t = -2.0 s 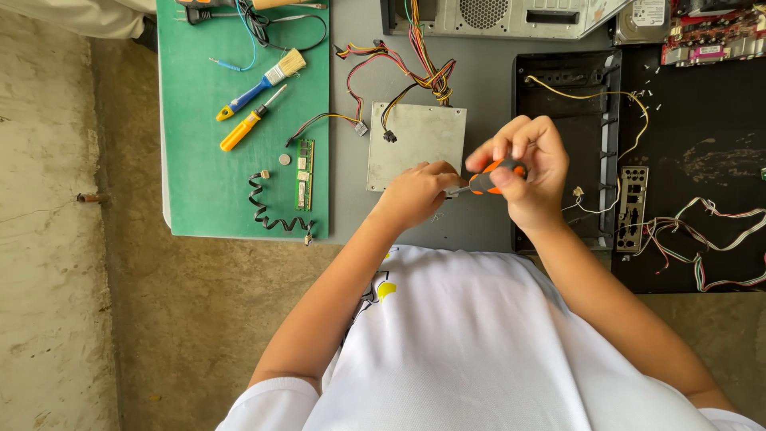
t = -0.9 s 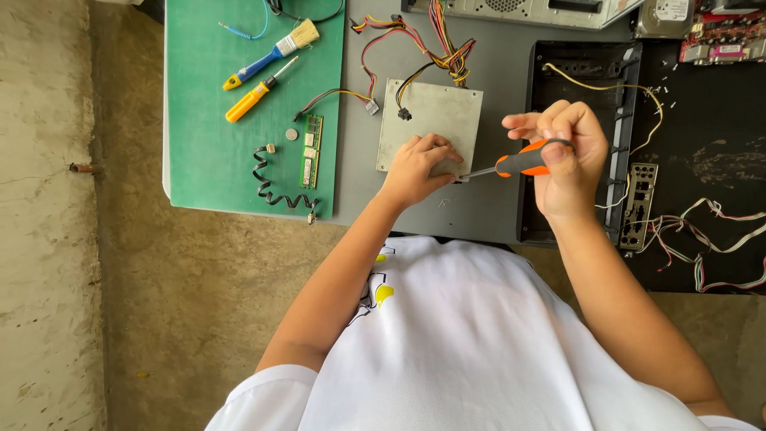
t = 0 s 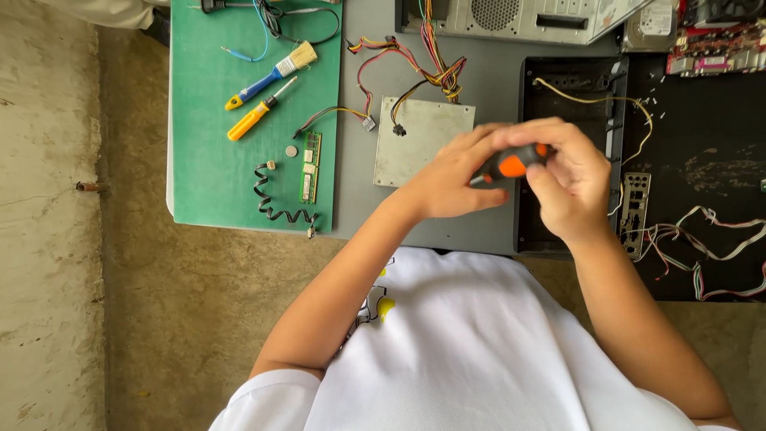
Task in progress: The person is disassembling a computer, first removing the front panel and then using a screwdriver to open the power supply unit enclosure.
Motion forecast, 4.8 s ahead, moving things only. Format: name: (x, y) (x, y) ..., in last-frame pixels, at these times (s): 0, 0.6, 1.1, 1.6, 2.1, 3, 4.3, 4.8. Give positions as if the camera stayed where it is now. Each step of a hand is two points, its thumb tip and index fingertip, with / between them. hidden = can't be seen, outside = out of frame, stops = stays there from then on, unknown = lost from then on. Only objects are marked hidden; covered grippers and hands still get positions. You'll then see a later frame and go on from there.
orange and grey screwdriver: (512, 164) (509, 162) (527, 173) (519, 178) (516, 181) (522, 170) (493, 169) (501, 165)
left hand: (516, 196)/(512, 145) (488, 188)/(495, 164) (467, 210)/(478, 155) (463, 198)/(475, 163) (465, 196)/(478, 160) (465, 196)/(477, 160) (500, 187)/(494, 166) (500, 198)/(501, 148)
right hand: (505, 163)/(507, 139) (541, 130)/(532, 123) (570, 150)/(557, 147) (557, 174)/(541, 167) (547, 176)/(533, 171) (553, 162)/(537, 157) (487, 177)/(520, 156) (507, 163)/(522, 137)

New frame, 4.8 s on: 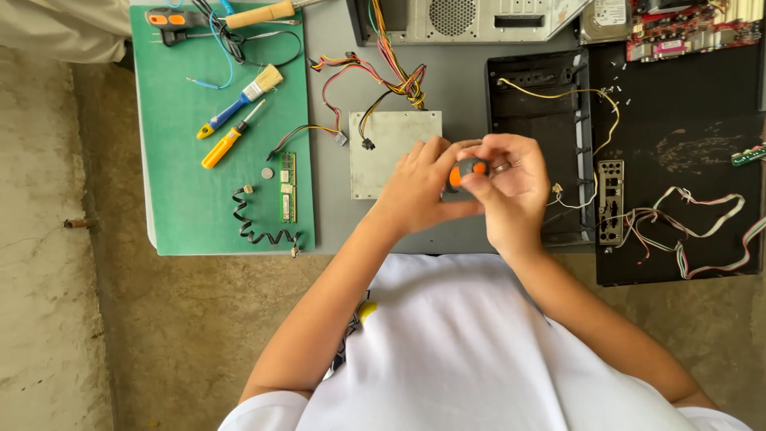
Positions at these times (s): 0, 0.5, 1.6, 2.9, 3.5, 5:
orange and grey screwdriver: (464, 175) (485, 174) (479, 58) (465, 46) (467, 56) (460, 59)
left hand: (470, 205)/(465, 156) (433, 145)/(428, 101) (433, 143)/(428, 108) (472, 77)/(467, 55) (472, 83)/(462, 56) (482, 88)/(468, 68)
right hand: (465, 175)/(477, 148) (490, 157)/(507, 155) (505, 27)/(493, 30) (485, 16)/(460, 14) (458, 27)/(484, 12) (478, 84)/(452, 60)

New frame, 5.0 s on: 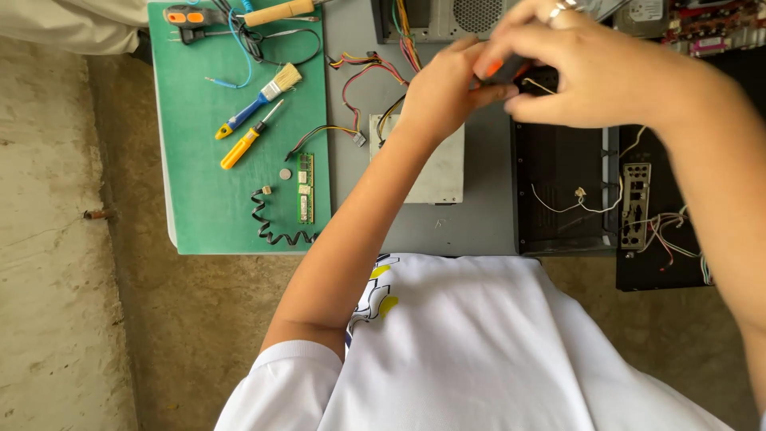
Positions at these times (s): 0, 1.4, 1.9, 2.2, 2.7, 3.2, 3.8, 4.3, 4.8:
orange and grey screwdriver: (493, 66) (449, 240) (535, 141) (539, 117) (527, 90) (511, 101) (514, 98) (524, 100) (561, 156)
right hand: (514, 95)/(487, 68) (451, 237)/(439, 199) (598, 113)/(525, 153) (616, 126)/(543, 131) (554, 86)/(538, 97) (536, 89)/(521, 106) (539, 84)/(523, 98) (559, 84)/(541, 94) (607, 157)/(586, 159)

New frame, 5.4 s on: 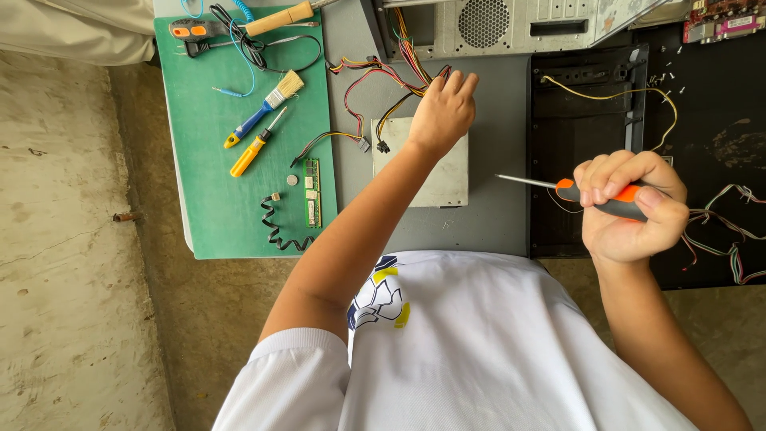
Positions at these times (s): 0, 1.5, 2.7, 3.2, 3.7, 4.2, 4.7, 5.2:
orange and grey screwdriver: (582, 193) (505, 94) (475, 98) (439, 57) (464, 66) (458, 87) (488, 59) (380, 84)
left hand: (457, 101)/(458, 119) (450, 123)/(448, 110) (460, 117)/(460, 98) (458, 118)/(453, 114) (458, 117)/(453, 114) (456, 115)/(452, 113) (424, 139)/(426, 121) (371, 146)/(368, 125)
right hand: (636, 197)/(612, 198) (530, 66)/(515, 83) (468, 77)/(493, 76) (643, 159)/(734, 138) unknown

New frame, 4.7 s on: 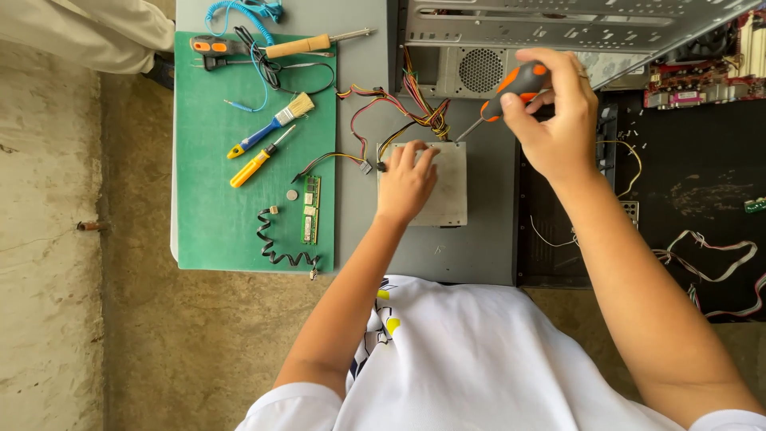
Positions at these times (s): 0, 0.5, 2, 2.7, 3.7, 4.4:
orange and grey screwdriver: (509, 93) (417, 103) (394, 99) (398, 80) (411, 88) (399, 84)
left hand: (431, 165)/(434, 148) (381, 166)/(380, 148) (385, 134)/(383, 107) (399, 111)/(379, 97) (409, 116)/(403, 92) (398, 147)/(387, 113)
right hand: (509, 101)/(517, 65) (413, 91)/(427, 72) (394, 57)/(406, 61) (371, 72)/(382, 50) (403, 55)/(422, 53) (397, 67)/(402, 54)

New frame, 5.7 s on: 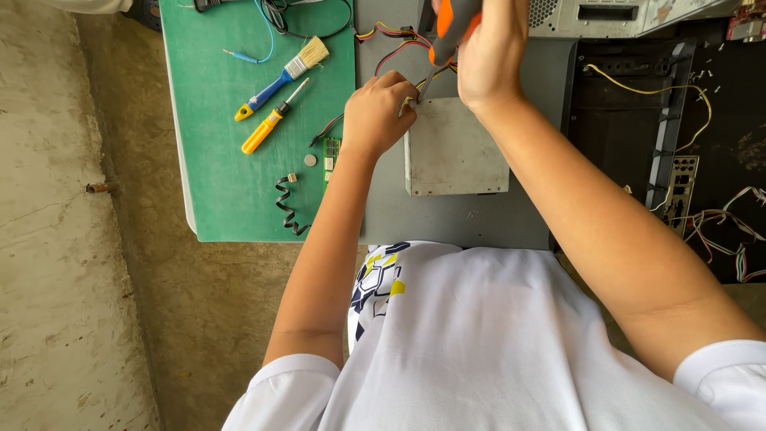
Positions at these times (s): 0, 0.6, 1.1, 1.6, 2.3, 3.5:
orange and grey screwdriver: (448, 36) (434, 32) (469, 47) (596, 53) (481, 54) outside
left hand: (403, 109)/(413, 100) (414, 107)/(421, 95) (418, 94)/(422, 76) outside (418, 104)/(421, 97) (544, 205)/(545, 201)
right hand: outside/(462, 20) outside/(439, 8) outside outside (515, 10)/(508, 7) outside

